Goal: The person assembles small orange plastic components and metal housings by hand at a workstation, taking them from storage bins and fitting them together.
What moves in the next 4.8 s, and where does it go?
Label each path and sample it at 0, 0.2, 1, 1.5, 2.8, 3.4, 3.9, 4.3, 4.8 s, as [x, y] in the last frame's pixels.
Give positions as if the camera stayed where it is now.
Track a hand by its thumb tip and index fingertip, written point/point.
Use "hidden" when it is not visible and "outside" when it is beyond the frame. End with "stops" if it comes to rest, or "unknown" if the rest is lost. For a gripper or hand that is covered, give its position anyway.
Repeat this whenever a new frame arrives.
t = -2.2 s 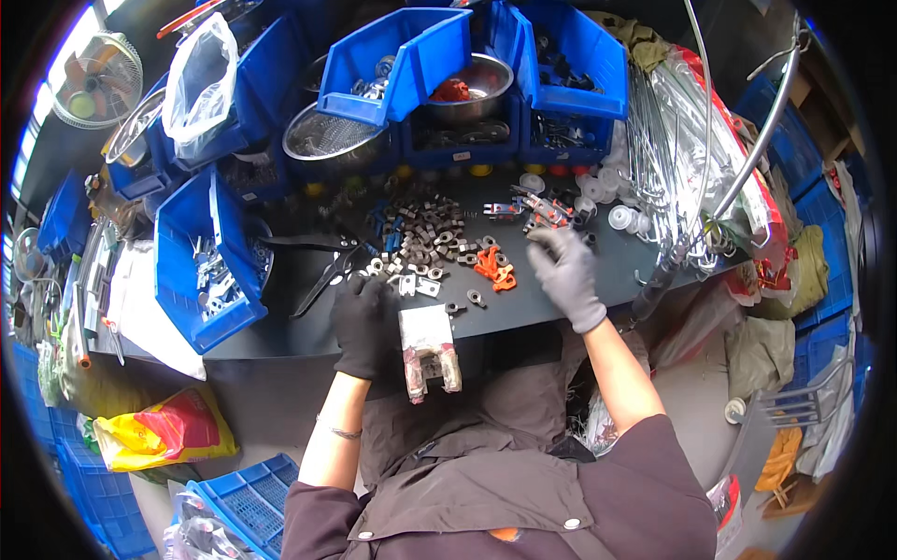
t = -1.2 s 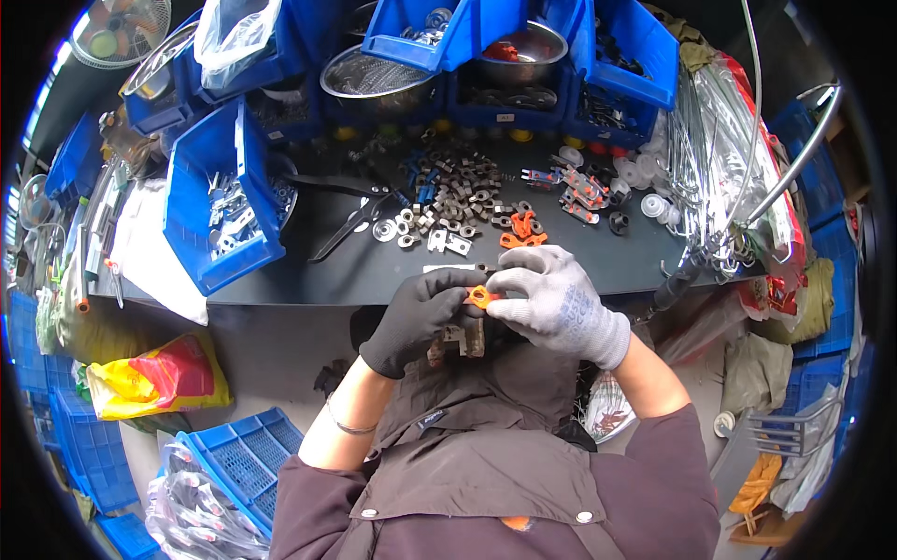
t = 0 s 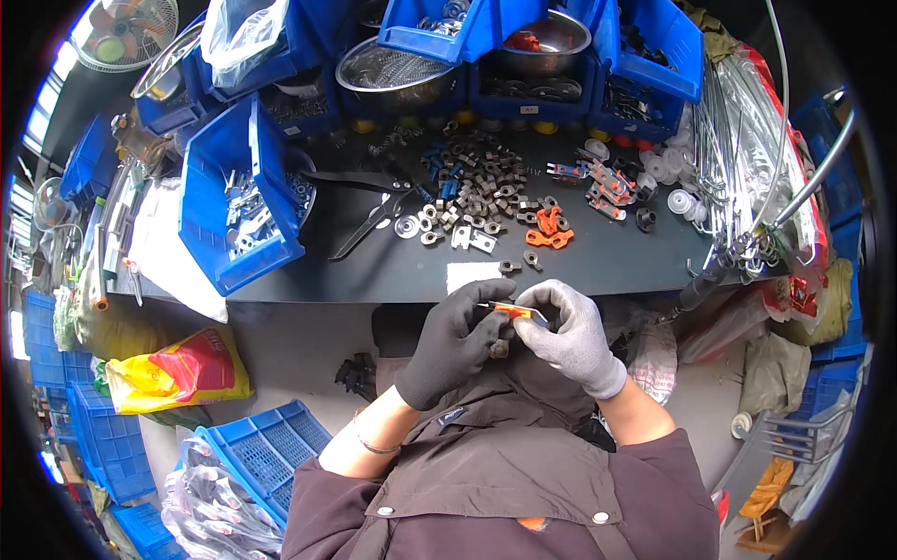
orange plastic lever: [513, 311] [535, 298] [560, 271] [520, 269] [534, 295] [602, 227] hidden hidden hidden
metal housing plate: [533, 314] [555, 301] [579, 279] [544, 274] [553, 294] [602, 222] hidden hidden hidden
metal housing plate: [482, 242] [482, 242] [482, 251] [483, 259] [510, 287] [590, 216] hidden hidden hidden
left hand: [507, 317]/[508, 290] [493, 292]/[497, 264] [477, 240]/[472, 232] [478, 266]/[477, 247] [505, 295]/[508, 281] [503, 280]/[479, 222] [249, 214]/[252, 207] [270, 214]/[266, 196] [285, 170]/[294, 147]
right hand: [521, 321]/[525, 307] [541, 304]/[543, 298] [569, 275]/[570, 270] [532, 273]/[534, 268] [556, 306]/[555, 292] [617, 223]/[611, 226] [645, 175]/[646, 174] [635, 234]/[633, 228] [569, 244]/[568, 219]

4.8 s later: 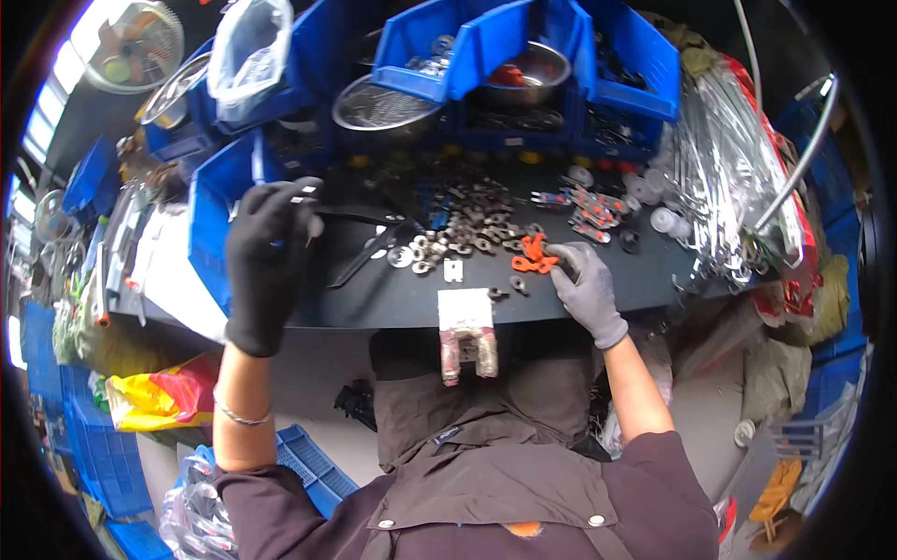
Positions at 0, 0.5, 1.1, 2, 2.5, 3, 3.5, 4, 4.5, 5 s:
orange plastic lever: [547, 262] [547, 262] [547, 262] [547, 262] [547, 262] [554, 250] [519, 282] [486, 311] [493, 325] [498, 323]
metal housing plate: hidden hidden hidden hidden hidden [452, 288] [478, 301] [482, 309] [486, 318] [487, 318]
left hand: [299, 202]/[307, 181] [228, 190]/[226, 184] [282, 213]/[273, 196] [427, 261]/[429, 234] [447, 239]/[457, 235] [444, 286]/[455, 285] [466, 293]/[480, 295] [488, 314]/[500, 313] [494, 328]/[502, 315] [498, 333]/[501, 312]
right hand: [561, 270]/[560, 246] [559, 252]/[562, 233] [563, 257]/[567, 246] [570, 253]/[568, 243] [551, 259]/[568, 247] [566, 261]/[566, 252] [532, 291]/[533, 272] [520, 342]/[507, 335] [511, 338]/[508, 321] [514, 320]/[511, 318]

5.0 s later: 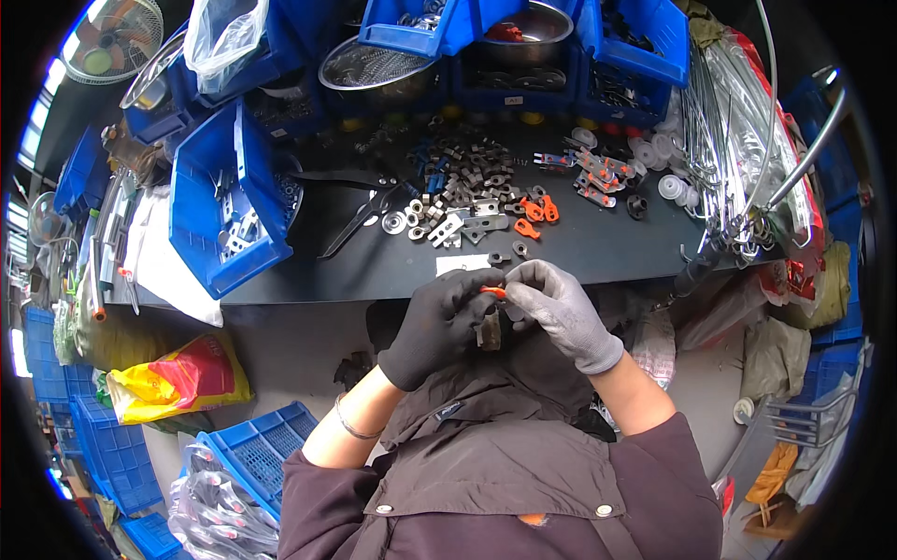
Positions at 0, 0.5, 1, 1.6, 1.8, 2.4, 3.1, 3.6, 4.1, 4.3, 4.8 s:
orange plastic lever: [495, 291] [495, 289] [496, 289] [512, 302] [531, 288] [544, 272] [520, 250] [530, 277] [532, 281] [538, 293] [536, 297]
metal housing plate: [482, 286] [483, 285] [485, 285] [524, 305] [548, 293] [562, 278] [540, 254] [551, 279] [557, 280] [558, 297] [579, 256]
metal housing plate: [446, 228] [446, 228] [446, 228] [446, 228] [446, 228] [460, 233] [483, 241] [502, 267] [505, 277] [511, 282] [516, 291]
left hand: [495, 302]/[497, 280] [485, 293]/[489, 285] [483, 287]/[489, 280] [497, 305]/[502, 292] [468, 264]/[475, 249] [465, 205]/[462, 192] [484, 253]/[484, 234] [494, 277]/[496, 259] [496, 279]/[505, 268] [500, 285]/[510, 274] [522, 297]/[525, 281]
right hand: [512, 287]/[508, 286] [512, 301]/[516, 282] [513, 305]/[513, 290] [519, 311]/[519, 302] [537, 295]/[540, 291] [555, 277]/[556, 272] [533, 255]/[533, 251] [544, 278]/[544, 274] [540, 295]/[541, 268] [543, 304]/[542, 281] [549, 305]/[547, 302]

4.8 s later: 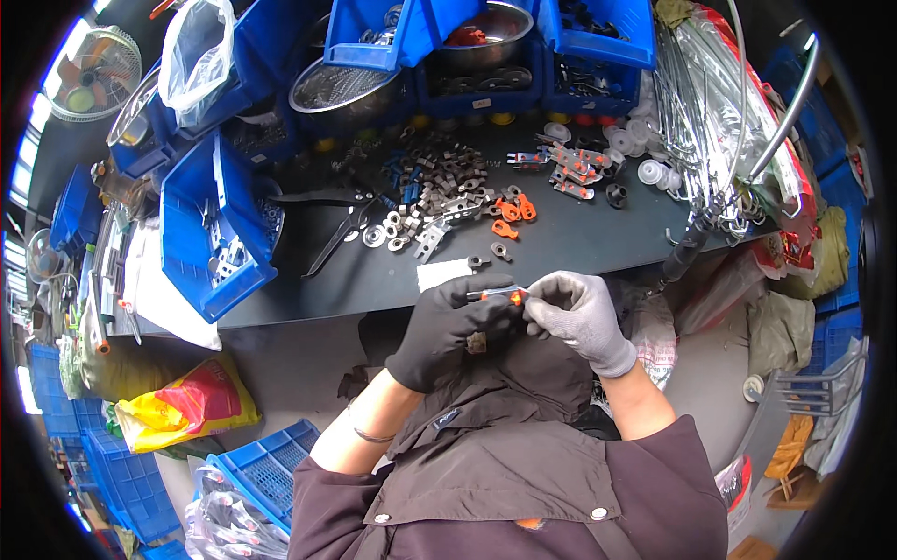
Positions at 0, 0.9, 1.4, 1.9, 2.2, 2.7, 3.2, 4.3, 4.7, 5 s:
orange plastic lever: [516, 297] [569, 194] stops
orange plastic lever: [505, 230] [502, 230] [470, 264] [482, 275] [493, 292] [521, 263] [491, 229] [488, 258] [500, 277] [509, 282]
metal housing plate: [556, 252] [581, 196] stops
metal housing plate: [495, 293] [558, 193] stops
metal housing plate: [429, 242] [443, 259] [452, 269] [494, 270] [512, 291] [541, 269] [514, 234] [516, 254] [523, 274] [527, 278]
metal housing plate: hidden hidden [429, 233] [429, 233] [429, 233] [435, 224] [441, 215] [462, 251] [479, 268] [481, 276]
left hand: [501, 298]/[506, 282] [421, 246]/[414, 240] [451, 260]/[464, 257] [477, 290]/[483, 270] [488, 297]/[488, 269] [439, 229]/[435, 222] [441, 228]/[444, 225] [463, 261]/[468, 241] [478, 279]/[483, 262] [483, 288]/[486, 268]
right hand: [530, 303]/[528, 300] [518, 238]/[527, 230] [496, 268]/[498, 255] [497, 281]/[500, 259] [508, 292]/[510, 282] [529, 264]/[530, 261] [500, 231]/[500, 229] [495, 258]/[494, 252] [506, 274]/[502, 266] [523, 280]/[522, 278]

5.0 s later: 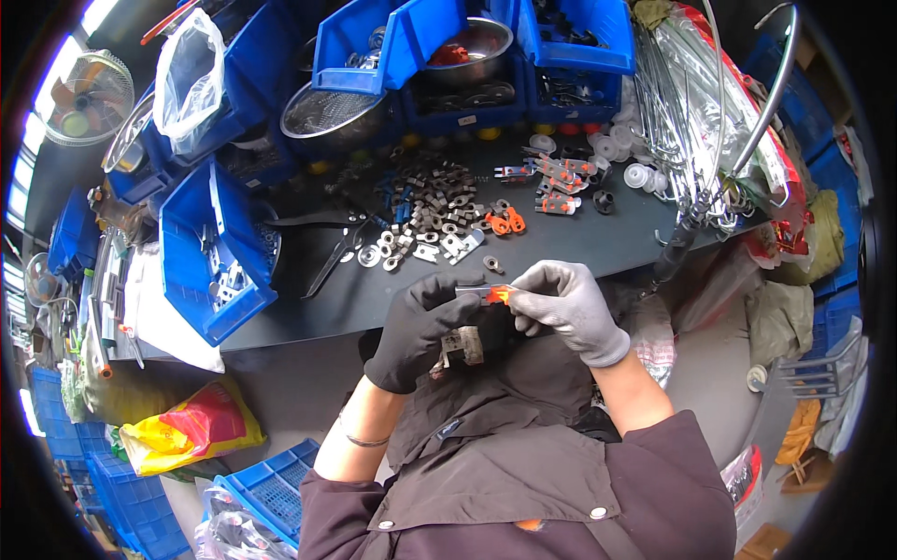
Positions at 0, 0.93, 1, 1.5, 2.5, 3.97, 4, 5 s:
orange plastic lever: [500, 294] [590, 183] hidden hidden hidden hidden hidden hidden
orange plastic lever: [499, 224] [499, 224] [499, 224] [501, 222] [470, 250] [499, 271] [499, 272] [510, 327]
metal housing plate: [517, 290] [596, 185] hidden hidden hidden hidden hidden hidden
metal housing plate: [474, 290] [582, 179] hidden hidden hidden hidden hidden hidden
metal housing plate: [468, 245] [468, 245] [468, 245] [472, 239] [480, 227] [522, 274] [523, 275] [533, 316]
left hand: [477, 301]/[478, 282] [444, 264]/[447, 245] [458, 263]/[459, 243] [466, 250]/[459, 241] [462, 247]/[480, 224] [438, 259]/[443, 245] [443, 263]/[450, 247] [485, 330]/[495, 309]
right hand: [515, 292]/[513, 289] [583, 183]/[589, 178] [558, 198]/[560, 190] [500, 227]/[502, 212] [485, 236]/[481, 237] [513, 278]/[514, 270] [510, 276]/[511, 267] [520, 323]/[512, 315]

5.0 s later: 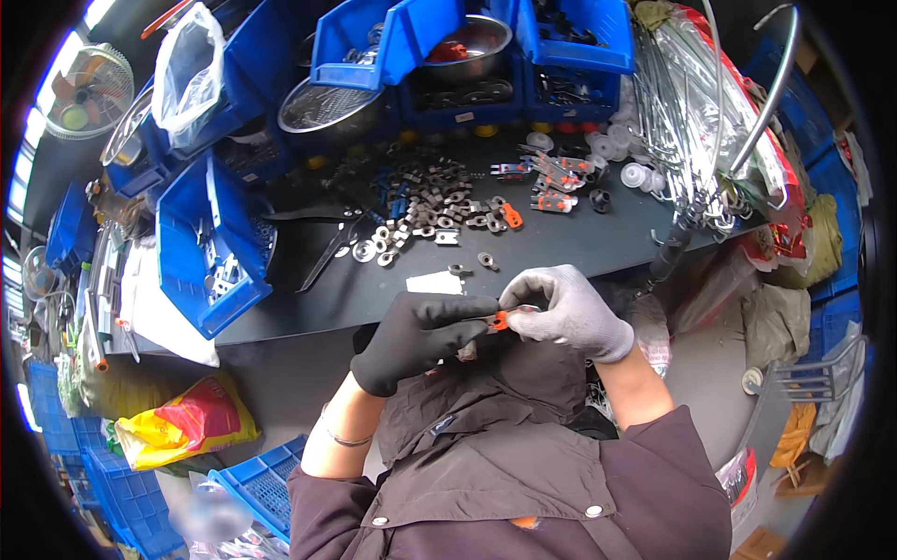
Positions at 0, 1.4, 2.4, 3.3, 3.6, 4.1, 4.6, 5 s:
orange plastic lever: [500, 321] [592, 164] hidden hidden hidden hidden hidden hidden
metal housing plate: [524, 311] [593, 159] hidden hidden hidden hidden hidden hidden
metal housing plate: hidden hidden hidden hidden hidden [198, 232] [407, 266] hidden
left hand: [477, 325]/[486, 304] [239, 267]/[235, 257] [216, 234]/[211, 221] [203, 226]/[208, 214] [222, 253]/[223, 242] [183, 218]/[180, 218] [417, 270]/[417, 253] [421, 288]/[403, 282]
right hand: [511, 318]/[503, 310] [603, 173]/[598, 175] [558, 212]/[559, 205] [516, 218]/[522, 202] [521, 219]/[527, 205] [510, 222]/[514, 202] [512, 213]/[522, 207] [515, 229]/[516, 221]

